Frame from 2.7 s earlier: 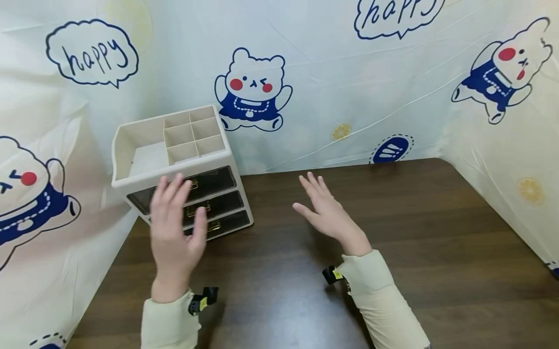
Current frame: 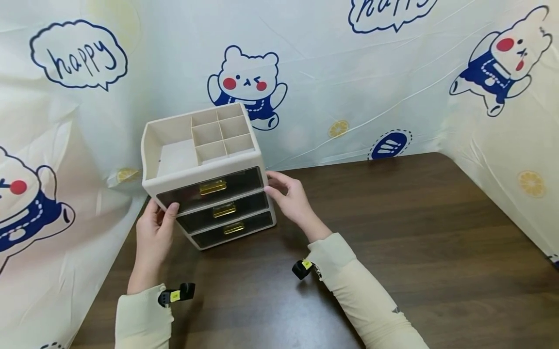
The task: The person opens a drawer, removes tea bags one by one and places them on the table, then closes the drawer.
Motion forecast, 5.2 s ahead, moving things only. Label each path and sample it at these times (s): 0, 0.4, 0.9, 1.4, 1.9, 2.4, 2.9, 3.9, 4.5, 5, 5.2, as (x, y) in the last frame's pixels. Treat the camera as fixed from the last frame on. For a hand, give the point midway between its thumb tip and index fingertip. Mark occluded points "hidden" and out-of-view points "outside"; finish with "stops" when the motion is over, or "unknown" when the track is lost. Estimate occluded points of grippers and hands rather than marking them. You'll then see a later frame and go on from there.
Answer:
white plastic drawer organizer: (211, 175) (234, 169) (255, 164) (271, 159) (288, 154) stops
translucent drawer with gold handle: (212, 190) (212, 190) (212, 190) (212, 190) (212, 190) (212, 190) (212, 190) (287, 161) (292, 170) (294, 181) (293, 183)
left hand: (165, 200) (191, 193) (212, 183) (229, 177) (245, 171) (239, 173) (239, 174) (238, 166) stops
right hand: (256, 181) (280, 178) (299, 175) (315, 173) (330, 168) (330, 163) (331, 158) (286, 161) (290, 167) (295, 184) (293, 190)

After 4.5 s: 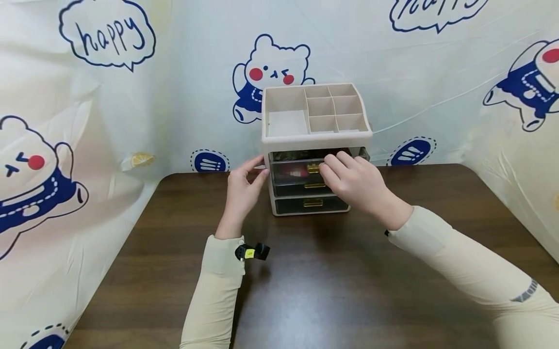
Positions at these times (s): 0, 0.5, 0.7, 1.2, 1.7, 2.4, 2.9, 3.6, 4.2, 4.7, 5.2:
translucent drawer with gold handle: (318, 169) (322, 181) (321, 183) (323, 190) stops
black tea bag with barcode: hidden (339, 184) (339, 184) (339, 184) (339, 184) (339, 184) (339, 184) (342, 187) (342, 185) (344, 184) (349, 177)
right hand: (318, 166) (324, 184) (324, 191) (324, 208) (325, 210) (338, 165) (315, 153) (316, 175) (326, 173) (322, 170) (327, 154)

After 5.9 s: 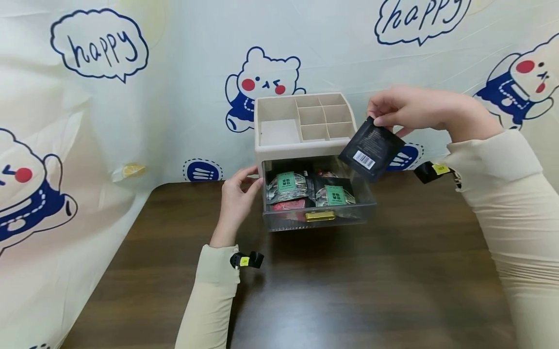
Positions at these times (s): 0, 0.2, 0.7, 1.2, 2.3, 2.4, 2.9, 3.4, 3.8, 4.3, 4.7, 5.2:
black tea bag with barcode: (371, 149) (382, 151) (395, 194) (393, 224) (389, 229) stops
right hand: (367, 123) (381, 127) (391, 176) (392, 210) (363, 153) (358, 147) (327, 143) (313, 169) (313, 177) (314, 178) (317, 174) (312, 170)

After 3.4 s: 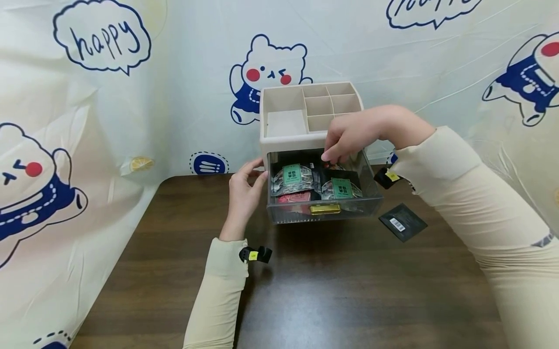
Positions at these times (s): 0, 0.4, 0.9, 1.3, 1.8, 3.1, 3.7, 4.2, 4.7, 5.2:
tea bag with green label: (341, 186) (341, 186) (342, 187) (342, 185) (340, 183) (400, 148) (407, 205) (409, 221) stops
right hand: (320, 162) (319, 171) (321, 172) (324, 167) (319, 163) (401, 123) (403, 186) (407, 196) (384, 146) (340, 134)

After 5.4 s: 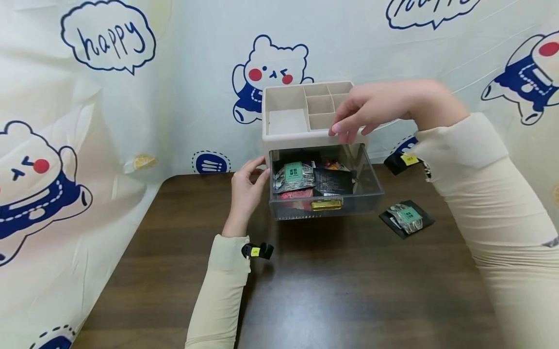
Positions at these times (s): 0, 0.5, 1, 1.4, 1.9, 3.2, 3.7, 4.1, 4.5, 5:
black tea bag with barcode: (333, 181) (333, 181) (334, 182) (335, 179) (333, 173) (419, 177) (416, 204) (415, 212) stops
right hand: (326, 136) (313, 166) (315, 174) (320, 165) (318, 152) (419, 161) (416, 196) (416, 204) (411, 175) (382, 130)

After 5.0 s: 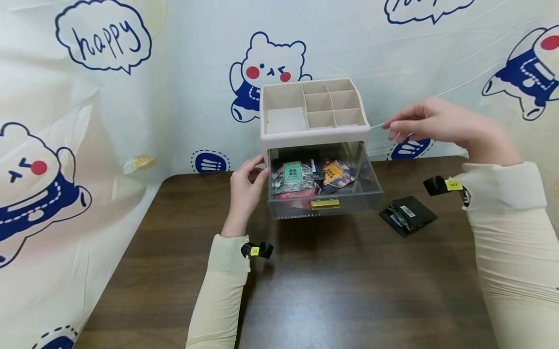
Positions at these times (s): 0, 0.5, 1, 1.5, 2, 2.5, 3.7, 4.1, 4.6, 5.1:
tea bag with green label: (293, 174) (293, 174) (293, 174) (293, 174) (292, 178) (299, 186) (314, 152) (349, 123) (397, 141) (415, 186)
left hand: (259, 162) (258, 161) (258, 161) (258, 163) (257, 160) (254, 156) (254, 149) stops
right hand: (381, 127) (332, 120) (298, 156) (278, 169) (277, 177) (283, 181) (305, 131) (342, 102) (394, 126) (414, 178)

